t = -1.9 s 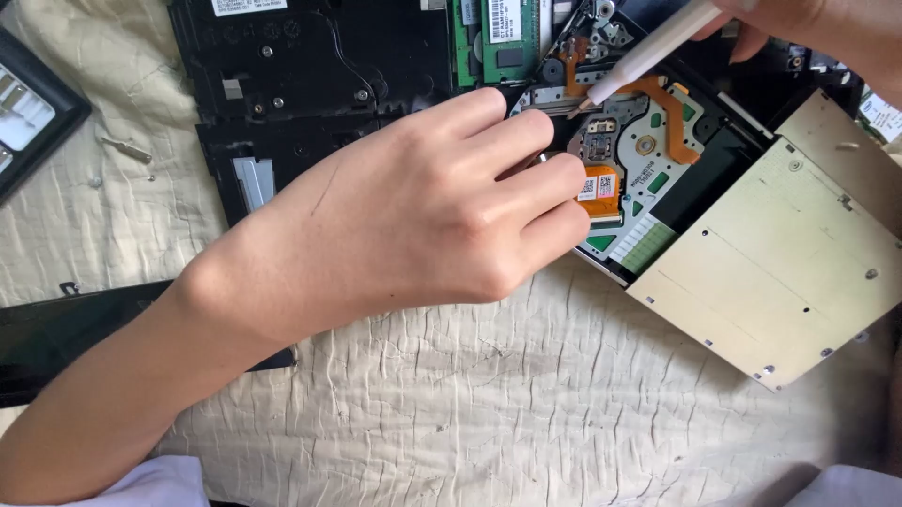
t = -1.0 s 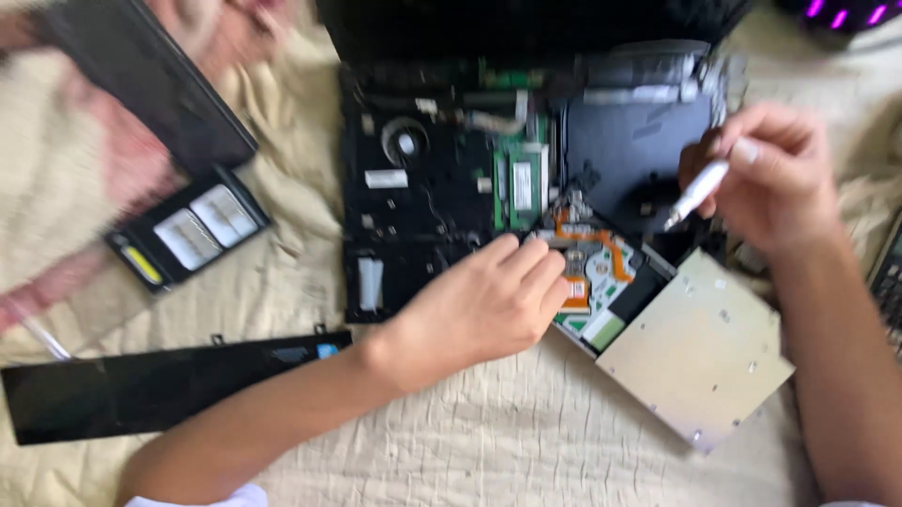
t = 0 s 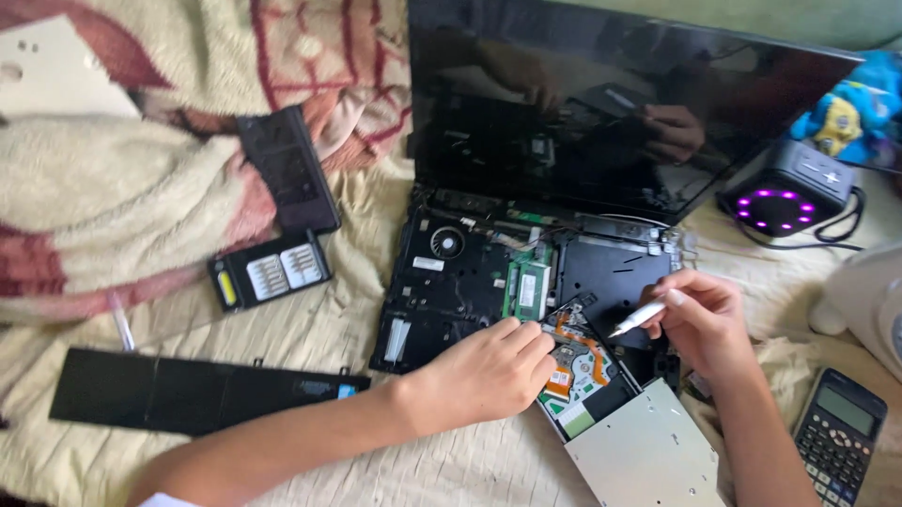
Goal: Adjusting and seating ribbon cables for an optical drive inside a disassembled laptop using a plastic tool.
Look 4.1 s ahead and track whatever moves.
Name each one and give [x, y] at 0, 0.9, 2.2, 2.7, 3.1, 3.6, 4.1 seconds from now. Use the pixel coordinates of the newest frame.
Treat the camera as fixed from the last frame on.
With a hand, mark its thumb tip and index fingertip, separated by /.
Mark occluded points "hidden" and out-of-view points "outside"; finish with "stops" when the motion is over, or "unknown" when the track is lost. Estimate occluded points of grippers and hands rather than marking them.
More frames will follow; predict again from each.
white precision screwdriver: [641, 315] [632, 314] [678, 333] [719, 340] [673, 342] [581, 345] [572, 346]
left hand: [533, 354]/[524, 370] [296, 312]/[294, 313] [282, 318]/[275, 335] [300, 343]/[296, 321] [373, 290]/[377, 286] [483, 324]/[500, 341] [520, 342]/[506, 336]
right hand: [665, 296]/[655, 295] [656, 295]/[651, 295] [681, 327]/[690, 342] [719, 340]/[721, 337] unknown

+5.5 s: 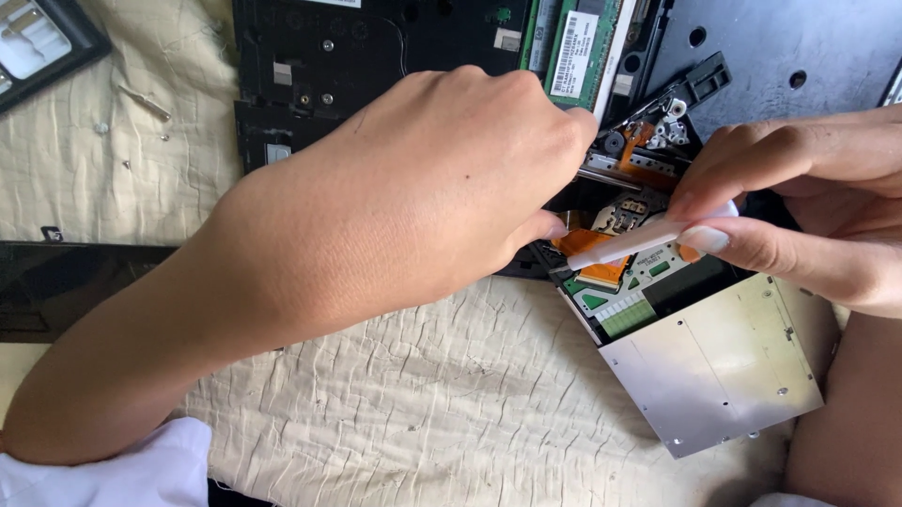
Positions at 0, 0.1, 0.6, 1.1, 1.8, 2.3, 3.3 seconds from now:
white precision screwdriver: [648, 237] [650, 237] [754, 192] [766, 188] [757, 177] [739, 173] [731, 177]
optical drive with silver cover and orange ribbon cables: [674, 299] [677, 298] [673, 303] [673, 303] [667, 299] [654, 298] [655, 309]
left hand: [552, 226]/[514, 186] [554, 227]/[517, 185] [473, 173]/[509, 244] [485, 181]/[522, 236] [541, 217]/[489, 272] [548, 243]/[570, 230] [536, 250]/[561, 248]
right hand: [695, 234]/[680, 210] [697, 234]/[683, 210] [840, 159]/[791, 154] [868, 138]/[795, 176] [836, 157]/[809, 125] [812, 157]/[788, 123] [799, 158]/[760, 137]

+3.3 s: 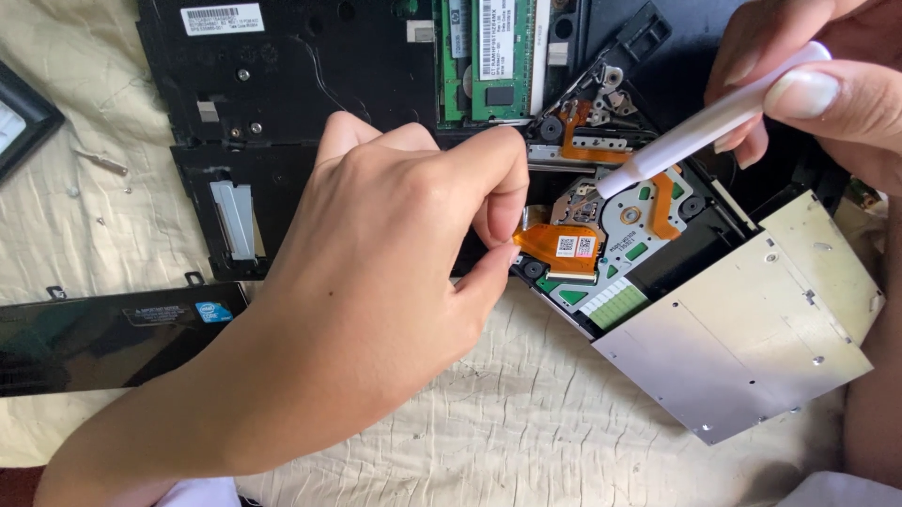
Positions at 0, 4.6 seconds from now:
optical drive with silver cover and orange ribbon cables: [668, 279] [639, 286]
left hand: [481, 243]/[491, 241] [502, 238]/[486, 265]

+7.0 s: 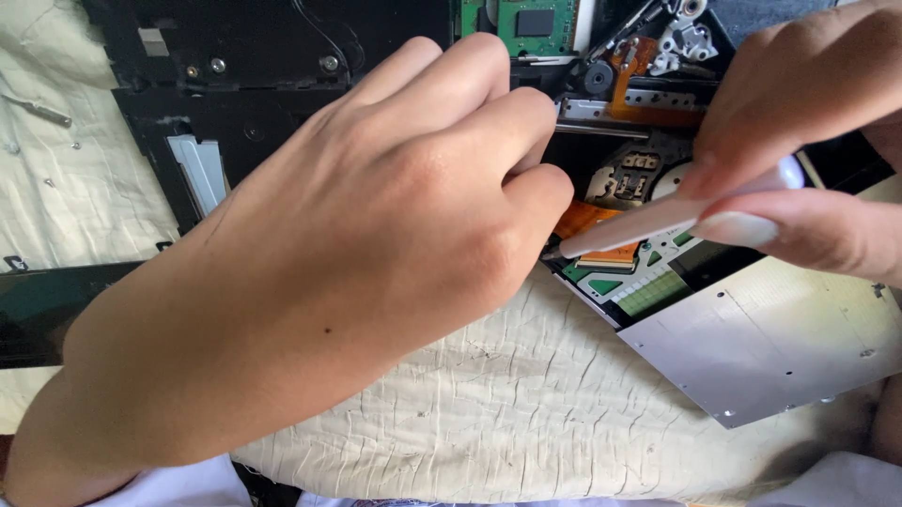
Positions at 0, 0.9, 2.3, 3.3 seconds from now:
white precision screwdriver: [674, 213] [712, 186] [712, 179] [702, 195]
optical drive with silver cover and orange ribbon cables: [693, 275] [715, 260] [715, 264] [683, 266]
left hand: [362, 113]/[344, 129] [356, 124]/[349, 139] [360, 129]/[357, 148] [419, 143]/[419, 181]
right hand: [715, 225]/[693, 189] [771, 197]/[731, 155] [788, 197]/[743, 156] [766, 207]/[744, 162]

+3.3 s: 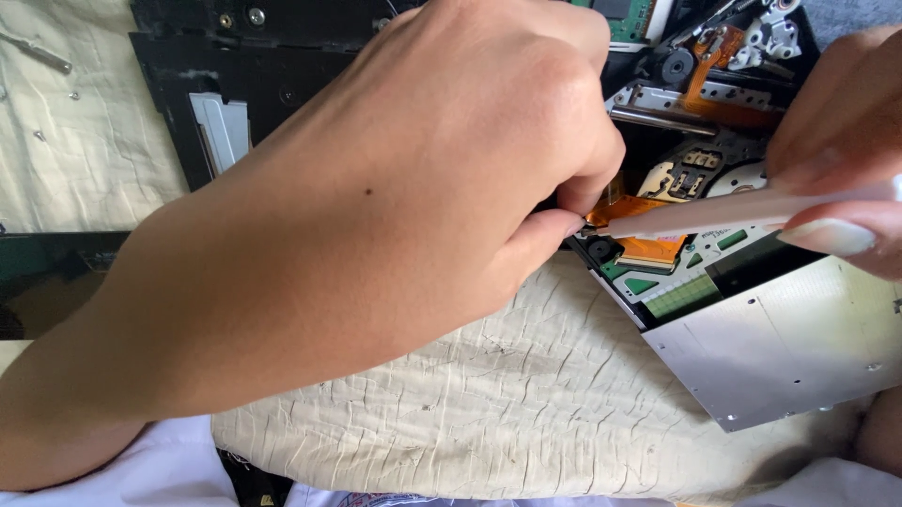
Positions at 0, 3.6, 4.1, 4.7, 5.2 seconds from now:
white precision screwdriver: [744, 210] outside hidden hidden hidden
optical drive with silver cover and orange ribbon cables: [719, 279] [825, 336] stops
right hand: [810, 226]/[790, 180] outside unknown

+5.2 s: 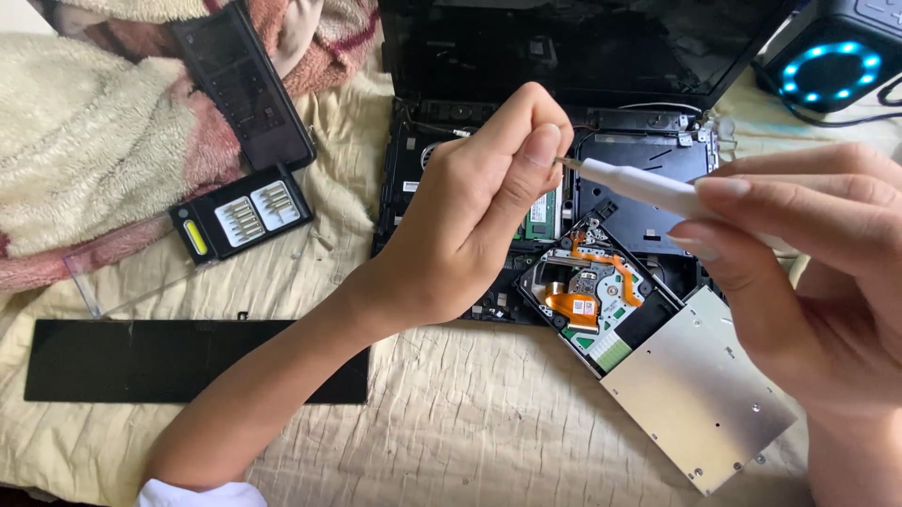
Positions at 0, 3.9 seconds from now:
tiny silver screw: [560, 159] [430, 79]
left hand: [550, 139]/[549, 175] [425, 45]/[427, 113]

